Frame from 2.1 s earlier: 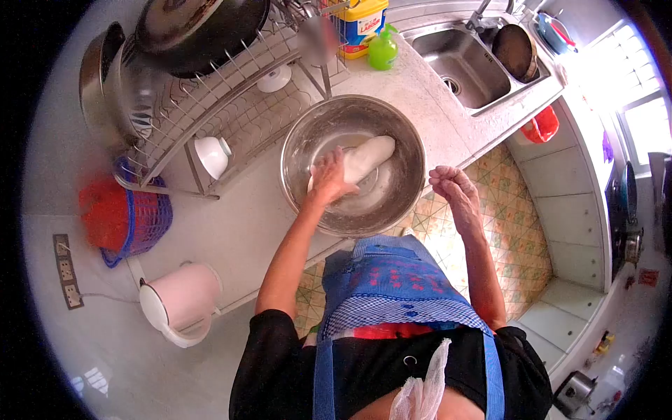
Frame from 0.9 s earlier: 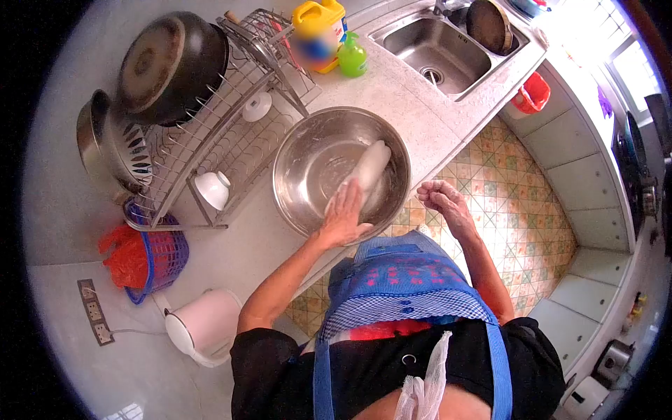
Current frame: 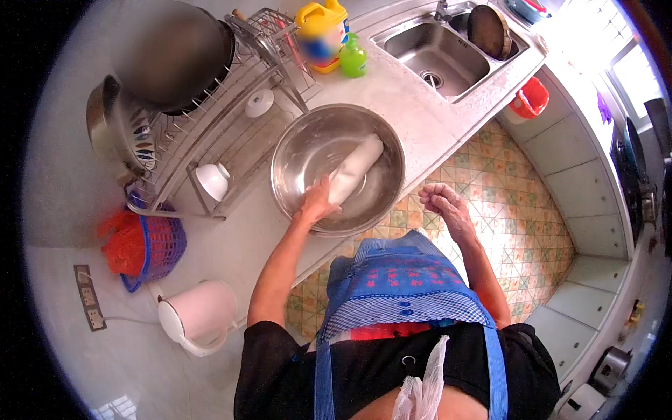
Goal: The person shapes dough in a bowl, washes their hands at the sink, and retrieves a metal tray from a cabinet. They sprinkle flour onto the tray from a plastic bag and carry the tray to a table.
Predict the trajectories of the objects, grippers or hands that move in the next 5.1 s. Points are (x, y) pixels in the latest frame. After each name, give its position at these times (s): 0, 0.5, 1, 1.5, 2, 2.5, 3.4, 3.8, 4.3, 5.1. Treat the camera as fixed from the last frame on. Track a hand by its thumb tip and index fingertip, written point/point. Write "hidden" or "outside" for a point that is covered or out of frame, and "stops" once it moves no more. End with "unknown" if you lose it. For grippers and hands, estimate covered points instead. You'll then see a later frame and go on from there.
white dough log: (352, 171) (349, 169) (340, 164) (344, 161) (347, 161) (339, 181) stops
left hand: (339, 213)/(327, 173) (352, 167)/(332, 141) (359, 157)/(331, 130) (346, 163)/(323, 135) (349, 184)/(327, 157) (350, 226)/(335, 210) (472, 209)/(472, 207) (511, 151)/(511, 152) (492, 89)/(492, 87) (477, 72)/(474, 70)
right hand: (437, 195)/(427, 190) (449, 196)/(440, 191) (448, 197)/(439, 192) (458, 208)/(450, 202) (488, 208)/(479, 199) (538, 227)/(533, 219) (562, 196)/(552, 191) (572, 178)/(570, 179) (535, 70)/(542, 82) (462, 6)/(463, 8)

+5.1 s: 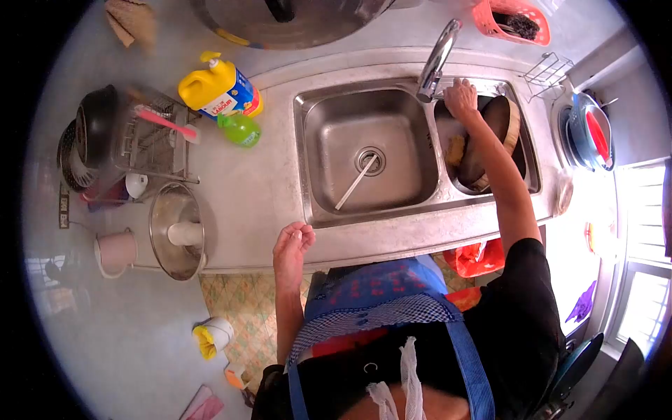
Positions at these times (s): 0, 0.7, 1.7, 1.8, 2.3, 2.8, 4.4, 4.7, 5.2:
left hand: (296, 232)/(302, 225) (355, 171)/(362, 170) (399, 143)/(404, 151) (392, 141)/(400, 151) (388, 159)/(386, 157) (386, 148)/(392, 158) (367, 188)/(362, 183) (359, 200)/(355, 193) (331, 234)/(333, 213)
right hand: (444, 91)/(450, 92) (390, 125)/(386, 127) (383, 156)/(387, 157) (382, 161)/(386, 162) (379, 147)/(383, 151) (379, 153)/(378, 155) (383, 173)/(385, 167) (361, 163)/(364, 164) (216, 175)/(218, 172)

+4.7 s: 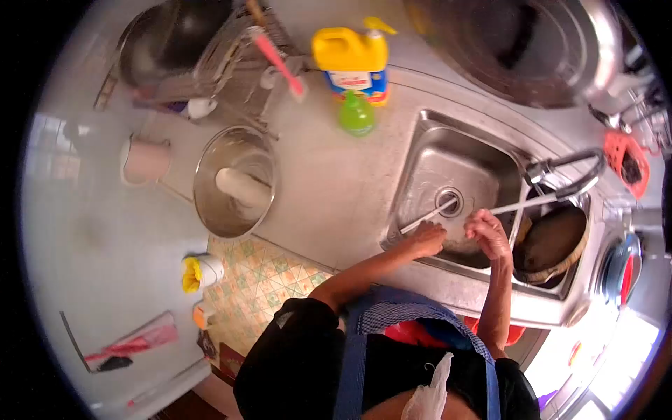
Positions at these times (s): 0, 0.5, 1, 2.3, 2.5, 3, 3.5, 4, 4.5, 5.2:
yellow scrubbing sponge: (524, 228) (524, 228) (524, 228) (524, 228) (524, 228) (524, 228) (524, 228) (524, 228) (514, 223) (465, 210)
left hand: (438, 246)/(436, 237) (408, 274)/(418, 254) (387, 274)/(399, 258) (439, 269)/(443, 262) (420, 264)/(426, 254) (388, 253)/(394, 241) (414, 237)/(421, 235) (480, 215)/(481, 215) (465, 215)/(462, 218) (463, 209)/(471, 214)
right hand: (467, 223)/(468, 225) (307, 150)/(309, 147) (282, 136)/(281, 135) (493, 249)/(495, 247) (360, 172)/(338, 152) (290, 136)/(287, 130) (463, 210)/(459, 209) (495, 222)/(493, 214) (517, 223)/(524, 220) (470, 209)/(479, 202)

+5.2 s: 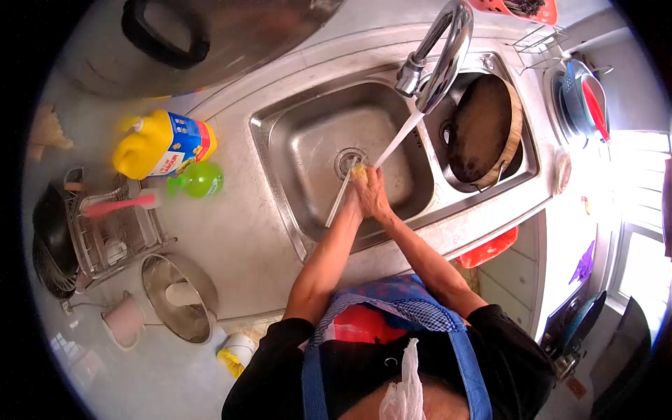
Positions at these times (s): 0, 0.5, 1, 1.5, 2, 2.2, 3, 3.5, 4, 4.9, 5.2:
yellow scrubbing sponge: (360, 174) (373, 183) (358, 185) (347, 174) (347, 184) (346, 183) (351, 173) (362, 169) (359, 172) (356, 171) (365, 173)
chrome faucet lever: hidden hidden hidden (410, 100) (413, 93) (416, 93) (416, 93) (429, 97) stops
left hand: (361, 171)/(373, 169) (366, 178)/(379, 174) (347, 172)/(361, 173) (337, 163)/(350, 162) (337, 174)/(348, 173) (336, 174)/(347, 172) (342, 164)/(353, 163) (350, 160)/(356, 156) (360, 153)/(334, 141) (353, 159)/(314, 137) (345, 155)/(316, 150)
right hand: (357, 176)/(363, 160) (363, 169)/(370, 170) (424, 146)/(420, 134) (414, 108)/(416, 99) (412, 98)/(421, 94) (414, 95)/(421, 92) (417, 98)/(417, 91) (364, 147)/(359, 143) (356, 154)/(346, 152) (350, 150)/(345, 151) (364, 149)/(351, 149)

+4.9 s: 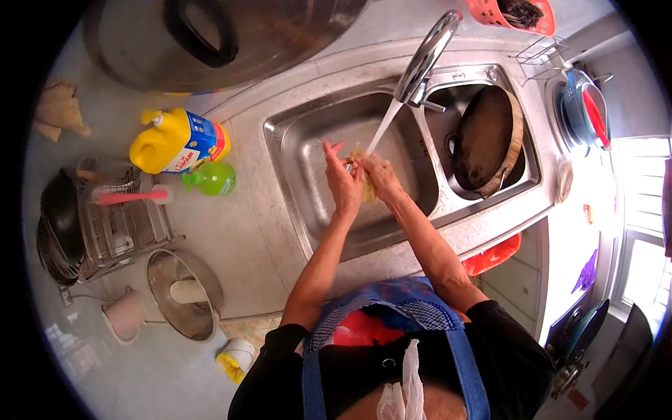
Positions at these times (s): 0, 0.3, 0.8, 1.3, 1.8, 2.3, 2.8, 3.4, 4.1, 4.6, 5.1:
yellow scrubbing sponge: (364, 176) (373, 177) (381, 167) (362, 177) (371, 187) (370, 176) (386, 166) (353, 179) (355, 154) (360, 173) (353, 169)
left hand: (362, 164)/(326, 141) (354, 160)/(327, 156) (368, 166)/(356, 145) (362, 206)/(368, 185) (359, 211)/(369, 186) (355, 210)/(364, 182) (357, 208)/(366, 179) (351, 166)/(336, 153) (358, 157)/(352, 143) (360, 164)/(363, 157) (342, 164)/(341, 151)
right hand: (360, 156)/(354, 157) (373, 154)/(360, 155) (377, 153)/(371, 154) (356, 167)/(359, 169) (361, 176)/(358, 173) (367, 161)/(361, 158) (383, 146)/(375, 151) (362, 153)/(343, 157) (369, 142)/(352, 138) (356, 169)/(378, 143) (364, 189)/(359, 154)

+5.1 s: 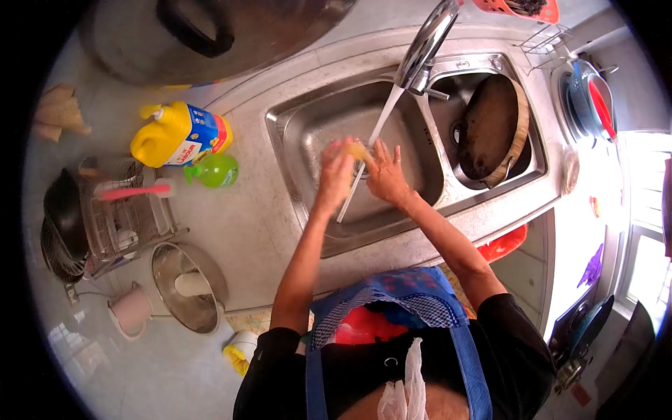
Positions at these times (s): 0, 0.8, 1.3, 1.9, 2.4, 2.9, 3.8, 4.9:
yellow scrubbing sponge: (356, 157) (371, 176) (337, 161) (361, 187) (345, 174) (349, 173) (361, 159) (354, 157)
left hand: (344, 152)/(343, 140) (375, 171)/(366, 162) (338, 145)/(339, 144) (356, 157)/(367, 159) (336, 159)/(350, 158) (342, 156)/(349, 154) (356, 143)/(365, 142) (345, 144)/(350, 137)
right hand: (368, 177)/(361, 142) (374, 195)/(361, 182) (372, 193)/(357, 179) (361, 167)/(363, 165) (361, 154)/(357, 156) (372, 166)/(373, 169) (360, 161)/(361, 166) (352, 153)/(347, 156)

